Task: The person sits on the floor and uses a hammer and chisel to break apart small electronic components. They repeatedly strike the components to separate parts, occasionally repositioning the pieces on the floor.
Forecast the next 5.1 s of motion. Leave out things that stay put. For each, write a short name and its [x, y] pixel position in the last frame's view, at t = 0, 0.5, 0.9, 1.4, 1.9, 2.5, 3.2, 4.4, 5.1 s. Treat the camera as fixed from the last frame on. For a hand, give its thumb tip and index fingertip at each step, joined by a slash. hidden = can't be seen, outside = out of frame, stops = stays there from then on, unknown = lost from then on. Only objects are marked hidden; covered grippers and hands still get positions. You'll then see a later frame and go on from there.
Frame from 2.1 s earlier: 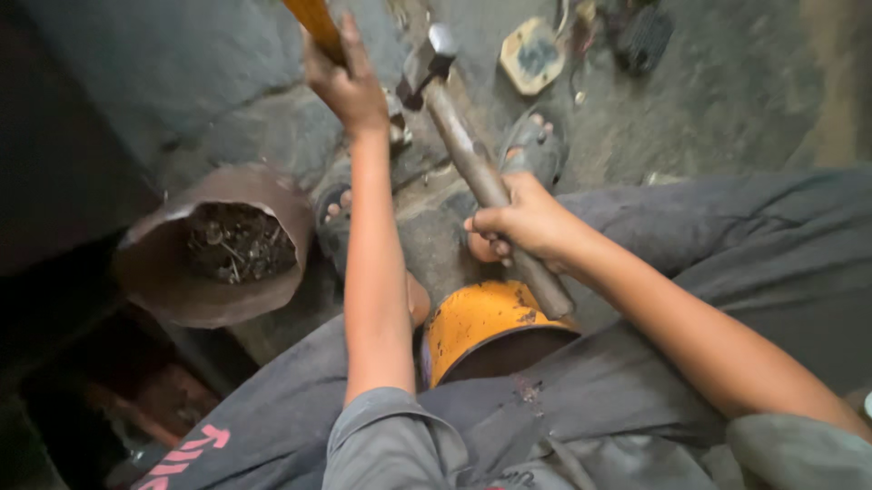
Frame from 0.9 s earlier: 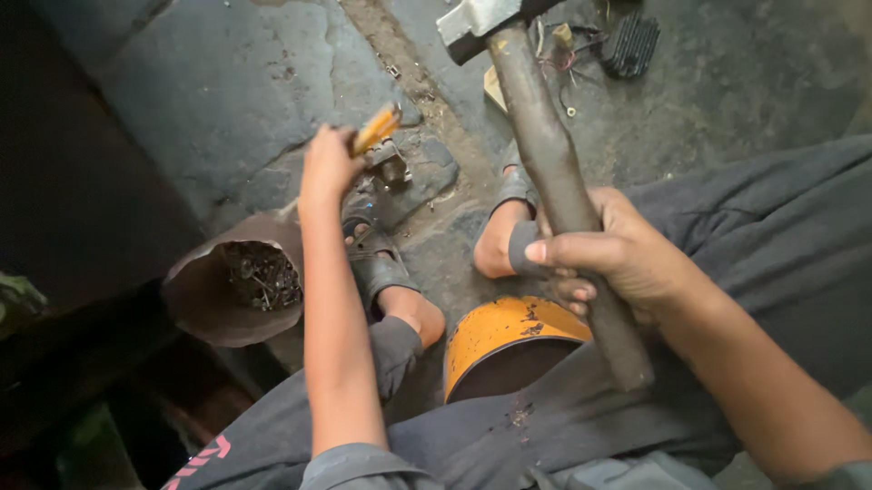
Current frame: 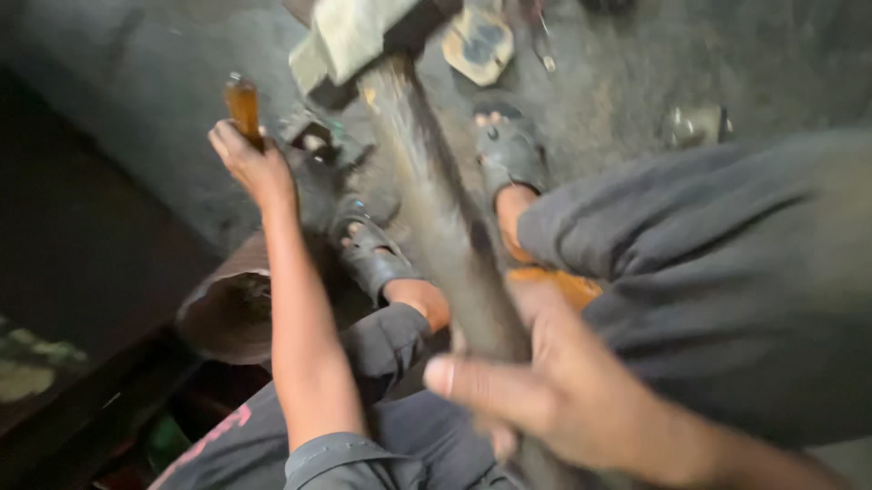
wooden-handled hammer: [443, 225] [275, 344] [327, 224] [416, 142] [409, 155] [385, 167] [381, 173] outside [385, 29]
orange-handled screwdriver (chisel): [255, 147] [188, 107] [221, 110] [215, 93] [234, 92] [231, 80] [247, 71] [260, 64] [267, 90]
left hand: [263, 130]/[232, 119] [185, 77]/[157, 65] [202, 91]/[199, 93] [203, 69]/[187, 69] [225, 71]/[210, 69] [228, 63]/[213, 64] [247, 52]/[206, 52] [272, 46]/[240, 30] [274, 72]/[261, 70]
right hand: [419, 367]/[418, 306] outside/[340, 415] [358, 359]/[385, 300] [415, 190]/[441, 189] [411, 224]/[421, 218] [397, 253]/[411, 227] [400, 254]/[398, 206] [277, 87]/outside [399, 104]/[410, 81]

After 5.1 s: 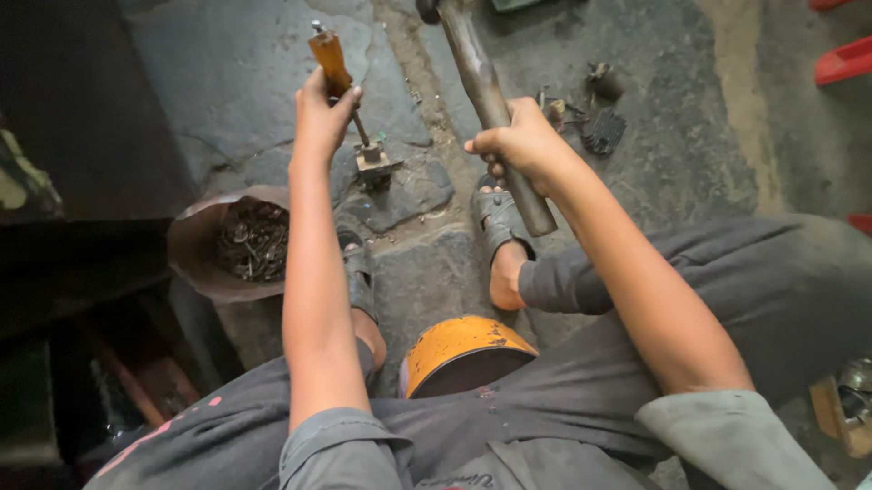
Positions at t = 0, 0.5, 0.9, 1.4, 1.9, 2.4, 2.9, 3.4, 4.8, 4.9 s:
wooden-handled hammer: [485, 95] [484, 151] [478, 179] [467, 185] [478, 183] [490, 184] [488, 178] [426, 152] [407, 127] [406, 119]
orange-handled screwdriver (chisel): [343, 90] [361, 161] [359, 159] [323, 115] [314, 68] [330, 69] [353, 89] [358, 93] [346, 63] [347, 62]
small metal component with square plate: [375, 166] [388, 171] [387, 173] [369, 135] [369, 135] [369, 135] [387, 160] [388, 161] [372, 126] [372, 123]
left hand: [359, 81]/[346, 74] [397, 162]/[368, 161] [369, 158]/[359, 150] [346, 120]/[335, 105] [329, 56]/[315, 59] [341, 64]/[330, 61] [365, 86]/[351, 70] [371, 79]/[356, 61] [356, 61]/[306, 29] [357, 60]/[309, 25]
right hand: [468, 145]/[481, 135] [469, 185]/[490, 187] [458, 202]/[471, 206] [449, 205]/[458, 205] [460, 208]/[468, 212] [472, 209]/[483, 213] [467, 204]/[478, 204] [403, 174]/[409, 173] [371, 132]/[376, 135] [375, 129]/[379, 132]

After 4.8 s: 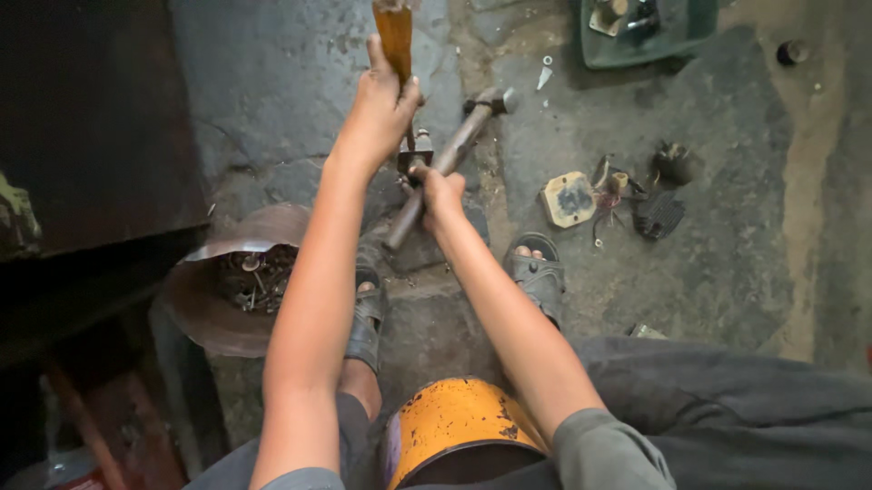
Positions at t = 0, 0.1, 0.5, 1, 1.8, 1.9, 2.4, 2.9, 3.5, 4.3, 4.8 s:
wooden-handled hammer: [450, 159] [450, 150] [485, 196] [581, 33] [601, 230] [596, 220] [603, 230] [581, 228] [550, 229] [525, 171] [593, 215]
orange-handled screwdriver (chisel): [402, 79] [403, 77] [404, 71] [405, 66] [415, 120] [426, 158] [387, 135] [390, 70] [381, 61] [398, 85] [443, 194]
small metal component with square plate: [416, 155] [416, 152] [417, 150] [417, 150] [417, 150] [417, 150] [417, 159] [436, 152] stops
left hand: [415, 80]/[367, 31] [415, 78]/[372, 28] [419, 70]/[405, 46] [418, 73]/[410, 50] [448, 131]/[442, 107] [436, 189]/[438, 162] [409, 131]/[407, 122] [402, 60]/[381, 50] [398, 58]/[378, 47] [428, 74]/[409, 38] [455, 223]/[464, 189]
right hand: [409, 156]/[414, 159] [414, 153]/[418, 157] [458, 194]/[458, 199] [555, 137]/[595, 123] [559, 299]/[570, 299] [559, 292]/[568, 285] [562, 282]/[570, 274] [546, 276]/[553, 267] [522, 282]/[525, 265] [481, 223]/[503, 199] [547, 239]/[552, 254]

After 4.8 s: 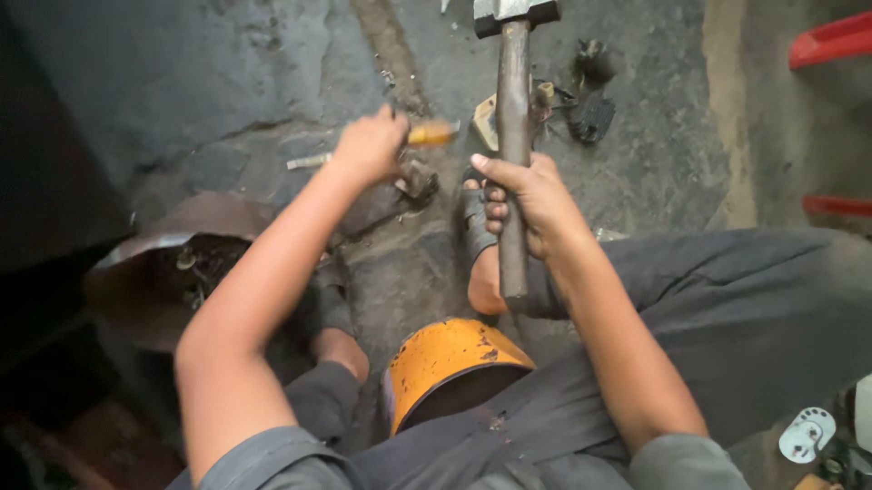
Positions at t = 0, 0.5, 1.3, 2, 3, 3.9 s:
wooden-handled hammer: [514, 122] [501, 123] [488, 126] [479, 136] [458, 147] [444, 80]
orange-handled screwdriver (chisel): [375, 146] [380, 179] [238, 28] [258, 22] [282, 36] [318, 75]
left hand: [396, 172]/[395, 135] [396, 182]/[410, 166] outside outside outside [340, 59]/[311, 34]
right hand: [475, 158]/[485, 174] [467, 156]/[486, 166] [453, 158]/[475, 168] [449, 168]/[469, 178] [433, 177]/[450, 184] [430, 171]/[438, 132]

